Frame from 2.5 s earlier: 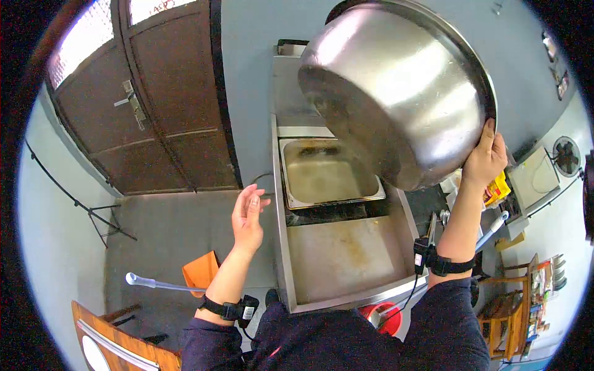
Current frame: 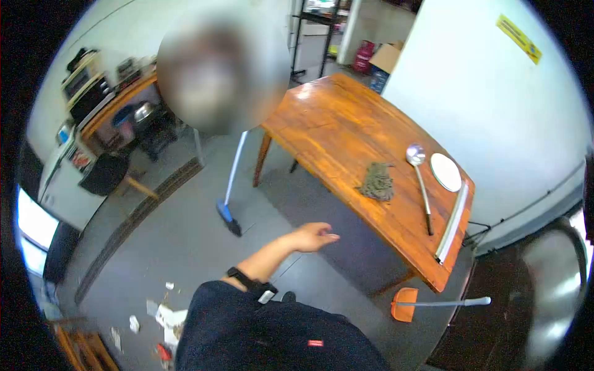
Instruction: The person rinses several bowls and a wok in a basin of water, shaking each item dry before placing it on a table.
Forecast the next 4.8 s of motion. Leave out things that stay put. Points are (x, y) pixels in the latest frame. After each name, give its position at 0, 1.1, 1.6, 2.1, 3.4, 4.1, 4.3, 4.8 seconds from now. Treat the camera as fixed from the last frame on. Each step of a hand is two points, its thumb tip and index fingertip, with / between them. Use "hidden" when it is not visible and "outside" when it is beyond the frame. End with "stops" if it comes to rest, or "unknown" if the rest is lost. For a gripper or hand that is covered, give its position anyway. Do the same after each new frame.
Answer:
large stainless steel bowl: (538, 295) (352, 89) (346, 90) (339, 87) stops
left hand: (334, 239)/(328, 230) (270, 136)/(263, 139) (226, 194)/(215, 200) (247, 353)/(248, 359) (172, 316)/(180, 321) (96, 292)/(101, 298) (83, 272)/(87, 279) (61, 215)/(62, 220)

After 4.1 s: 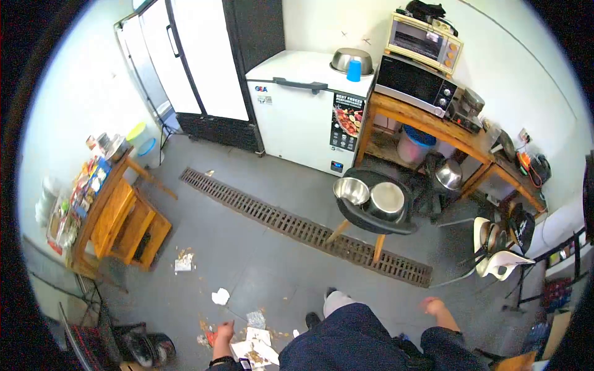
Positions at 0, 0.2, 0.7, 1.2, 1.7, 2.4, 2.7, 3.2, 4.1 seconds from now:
medium stainless steel bowl: (352, 61) (352, 61) (352, 61) (352, 61) (352, 61) (337, 48) (296, 48) (354, 90) outside
left hand: (233, 320)/(230, 323) (235, 274)/(231, 278) (269, 167)/(263, 167) (331, 71)/(330, 67) (339, 72)/(339, 71) (333, 50)/(333, 49) (291, 19)/(293, 17) (329, 24)/(329, 22) outside
right hand: (420, 313)/(421, 306) (417, 299)/(417, 297) (442, 238)/(448, 238) (430, 205)/(439, 211) (409, 157)/(423, 159) (408, 186)/(425, 183) (402, 190)/(424, 186) (342, 249)/(378, 256) outside

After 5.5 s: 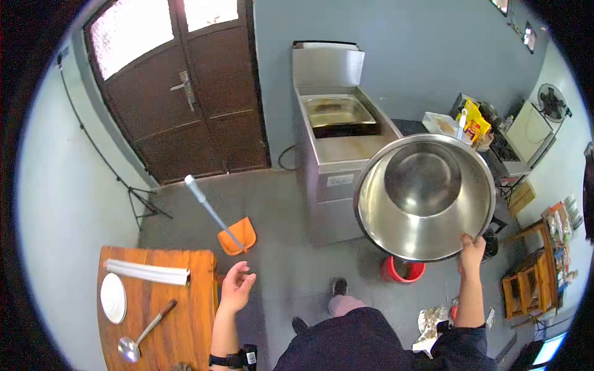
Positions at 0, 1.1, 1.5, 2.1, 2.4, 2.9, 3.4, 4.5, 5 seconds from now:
medium stainless steel bowl: (424, 197) (338, 84) (338, 86) (340, 94) (340, 98) (340, 102) (341, 105) (341, 104) (343, 99)
left hand: (254, 278)/(245, 264) (300, 98)/(291, 91) (318, 86)/(311, 76) (321, 92)/(319, 85) (321, 95)/(320, 90) (321, 96)/(320, 92) (320, 96)/(318, 94) (321, 97)/(318, 94) (336, 86)/(336, 82)
right hand: (462, 235)/(464, 232) (356, 76)/(353, 70) (355, 81)/(351, 76) (356, 89)/(353, 83) (355, 93)/(353, 87) (355, 94)/(353, 91) (356, 96)/(355, 94) (358, 94)/(359, 94) (353, 91)/(352, 86)

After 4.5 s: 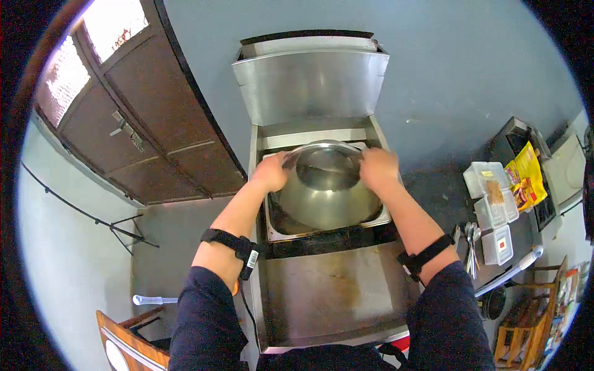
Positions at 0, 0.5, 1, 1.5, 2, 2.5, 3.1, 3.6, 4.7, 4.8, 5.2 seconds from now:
medium stainless steel bowl: (328, 185) (329, 186) (328, 186) (326, 185) (326, 186) (329, 160) (333, 123) (350, 39) (342, 125) (343, 125) (336, 149)
left hand: (288, 169)/(285, 156) (315, 154)/(317, 141) (318, 155)/(317, 144) (320, 156)/(317, 149) (280, 174)/(278, 165) (279, 176)/(278, 165) (246, 179)/(247, 172) (151, 175)/(141, 169) (257, 126)/(232, 88) (269, 161)/(251, 122) (285, 211)/(292, 179)
right hand: (364, 162)/(366, 160) (354, 161)/(353, 145) (358, 160)/(364, 146) (359, 168)/(361, 150) (379, 187)/(385, 180) (383, 182)/(387, 174) (414, 167)/(416, 159) (476, 142)/(484, 141) (427, 130)/(425, 129) (415, 138)/(414, 138) (385, 174)/(383, 175)

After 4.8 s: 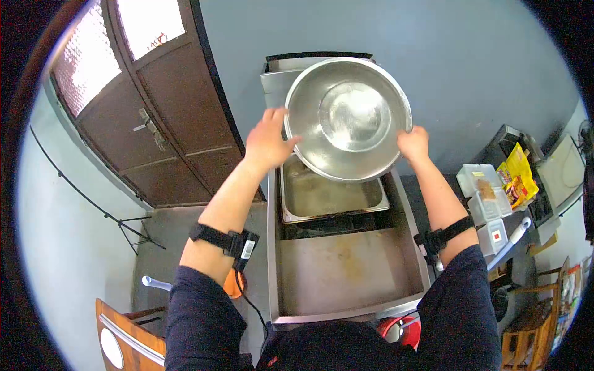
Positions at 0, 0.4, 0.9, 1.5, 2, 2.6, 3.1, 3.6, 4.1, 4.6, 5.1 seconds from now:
medium stainless steel bowl: (348, 119) (343, 144) (335, 165) (334, 167) (337, 165) (340, 165) (329, 167) (341, 165) stops
left hand: (296, 139)/(285, 111) (302, 188)/(309, 162) (304, 201)/(306, 193) (308, 211)/(308, 204) (327, 217)/(324, 211) (312, 205)/(312, 200) (312, 205)/(310, 200) (341, 217)/(336, 208) (317, 204)/(322, 197) (315, 206)/(314, 206) (260, 215)/(256, 198)
right hand: (403, 131)/(403, 131) (382, 163)/(381, 166) (373, 182)/(371, 184) (368, 172)/(373, 181) (376, 164)/(390, 150) (358, 215)/(352, 207) (376, 199)/(365, 191) (361, 214)/(357, 207) (372, 208)/(370, 202) (380, 202)/(375, 189) (348, 217)/(354, 210)

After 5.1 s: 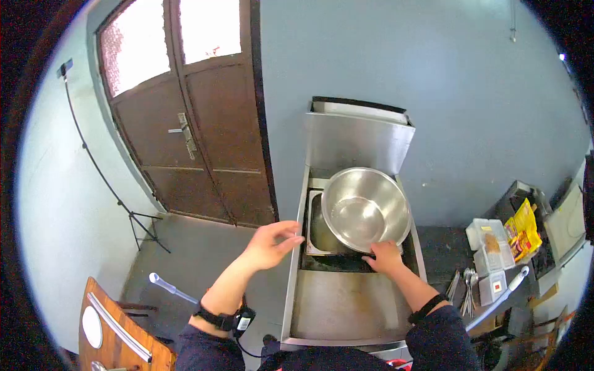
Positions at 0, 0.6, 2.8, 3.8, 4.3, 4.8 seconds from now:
left hand: (299, 242)/(297, 226) (219, 294)/(217, 282) unknown
right hand: (367, 256)/(373, 251) (399, 216)/(405, 222) unknown

